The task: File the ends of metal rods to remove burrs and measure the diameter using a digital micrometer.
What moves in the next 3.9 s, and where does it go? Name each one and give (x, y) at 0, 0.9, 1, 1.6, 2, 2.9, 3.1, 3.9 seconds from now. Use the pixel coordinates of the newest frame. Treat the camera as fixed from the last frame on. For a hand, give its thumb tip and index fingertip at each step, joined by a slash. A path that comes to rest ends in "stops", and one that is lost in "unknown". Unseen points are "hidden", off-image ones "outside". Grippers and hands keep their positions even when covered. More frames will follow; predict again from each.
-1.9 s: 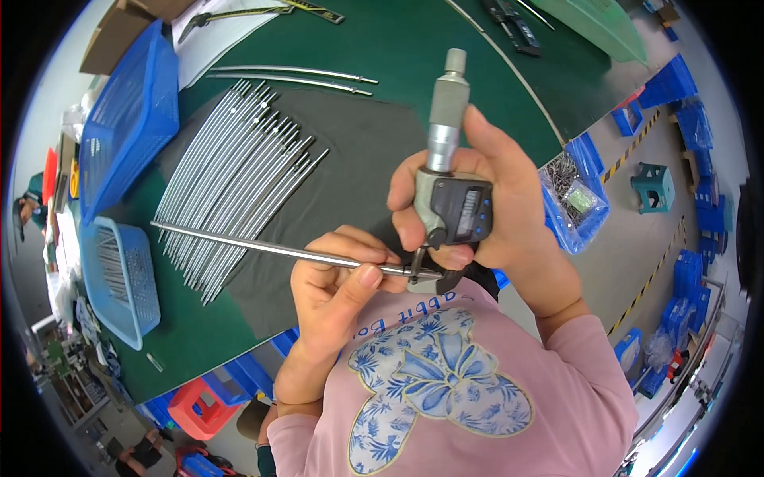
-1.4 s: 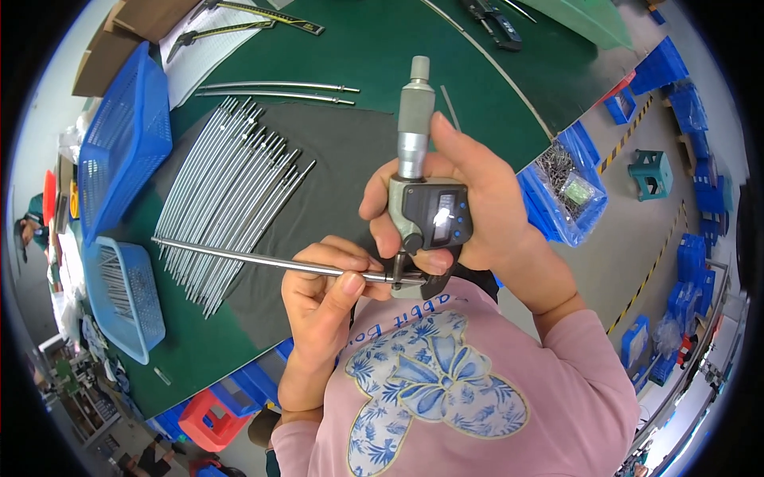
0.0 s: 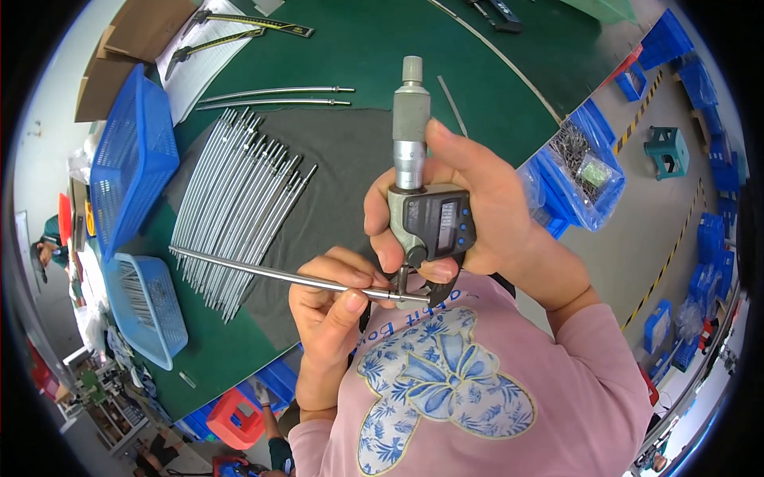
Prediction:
steel rod with collar: (298, 279) (307, 278) (316, 278) (334, 207) (321, 280) (369, 259) (364, 269) (374, 259)
digital micrometer: (420, 197) (483, 61) (471, 52) (472, 46) stops
thin flat metal file: (456, 111) (456, 111) (456, 111) hidden hidden hidden (446, 202) (498, 181)
left hand: (355, 297)/(361, 279) (374, 278)/(378, 266) (382, 273)/(386, 261) (423, 216)/(422, 207) (417, 271)/(420, 256) (395, 255)/(395, 242) (389, 254)/(387, 243) (393, 248)/(400, 229)
right hand: (437, 105)/(370, 224) (465, 40)/(471, 48) (450, 42)/(459, 43) (462, 136)/(453, 136) (441, 207)/(441, 214) (483, 191)/(489, 180) (455, 229)/(463, 207) (474, 215)/(481, 218)

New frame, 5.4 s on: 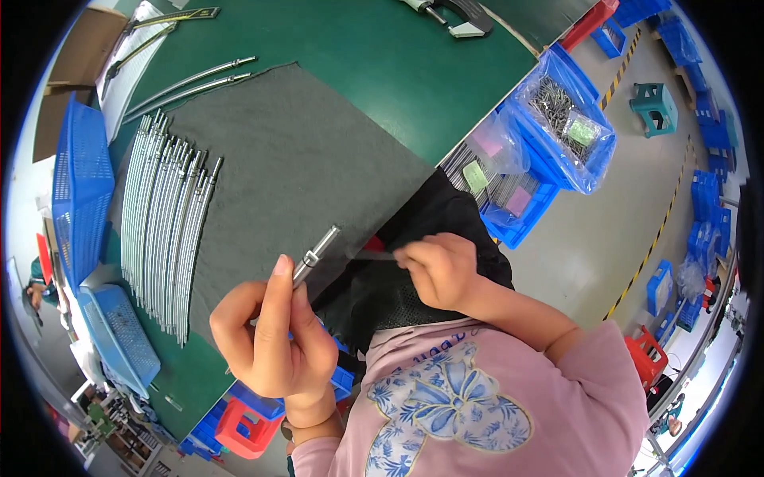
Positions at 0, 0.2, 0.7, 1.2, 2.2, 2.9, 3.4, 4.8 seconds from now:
steel rod with collar: (290, 284) (306, 284) (326, 279) (308, 302) (318, 260) (321, 264) stops
thin flat metal file: (388, 256) (497, 162) (524, 156) (427, 209) (452, 171) (406, 210) (410, 216) (411, 221)
left hand: (291, 283)/(276, 260) (325, 263)/(321, 237) (361, 261)/(369, 233) (337, 287)/(339, 261) (357, 239)/(358, 213) (375, 227)/(371, 217) (376, 228)/(375, 218) (372, 225)/(369, 224)
right hand: (419, 247)/(418, 238) (476, 189)/(473, 183) (511, 192)/(508, 185) (472, 221)/(466, 214) (459, 210)/(459, 215) (424, 240)/(424, 246) (424, 243)/(430, 250) (424, 252)/(427, 254)

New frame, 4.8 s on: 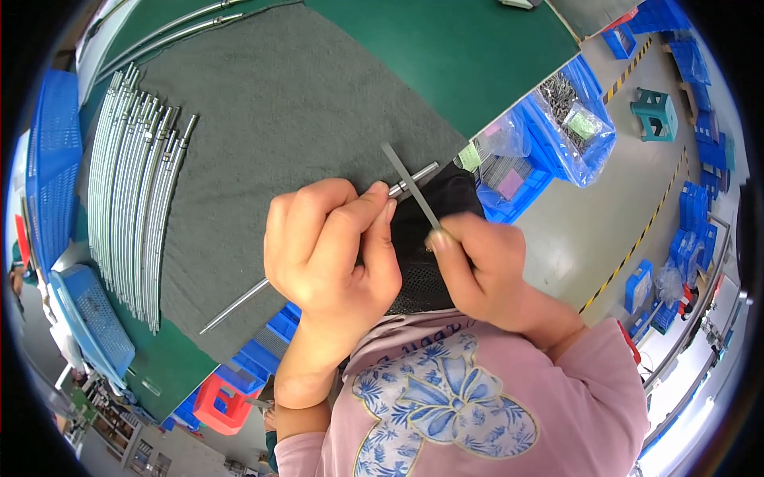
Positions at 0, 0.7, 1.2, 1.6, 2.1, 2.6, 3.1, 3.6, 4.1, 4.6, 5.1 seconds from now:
thin flat metal file: (420, 199) (422, 210) (456, 234) (451, 179) (447, 177) (440, 197) (419, 198) (414, 193) (420, 201) (395, 165) (412, 194)
right hand: (432, 236)/(435, 238) (430, 239)/(439, 243) (463, 259)/(462, 262) (460, 217)/(464, 223) (453, 213)/(456, 221) (450, 230)/(450, 234) (432, 233)/(437, 238) (427, 228)/(433, 234) (427, 228)/(433, 234) (416, 216)/(424, 220) (425, 226)/(430, 233)

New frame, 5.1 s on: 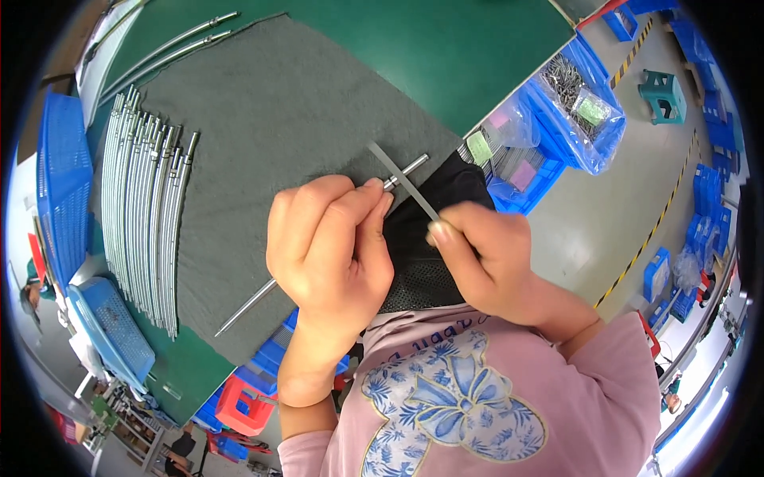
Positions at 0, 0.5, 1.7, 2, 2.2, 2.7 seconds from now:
steel rod with collar: (320, 239) (319, 240) (309, 243) (315, 249) (320, 243) (315, 199)
thin flat metal file: (414, 192) (425, 212) (443, 25) stops
dark gray cloth: (267, 161) (267, 161) (262, 166) (266, 172) (270, 170) (233, 180)
right hand: (428, 223)/(434, 230) (436, 236)/(440, 242) (443, 201)/(432, 180) (458, 199)/(448, 179) (461, 184)/(449, 165) (452, 131)/(459, 118)

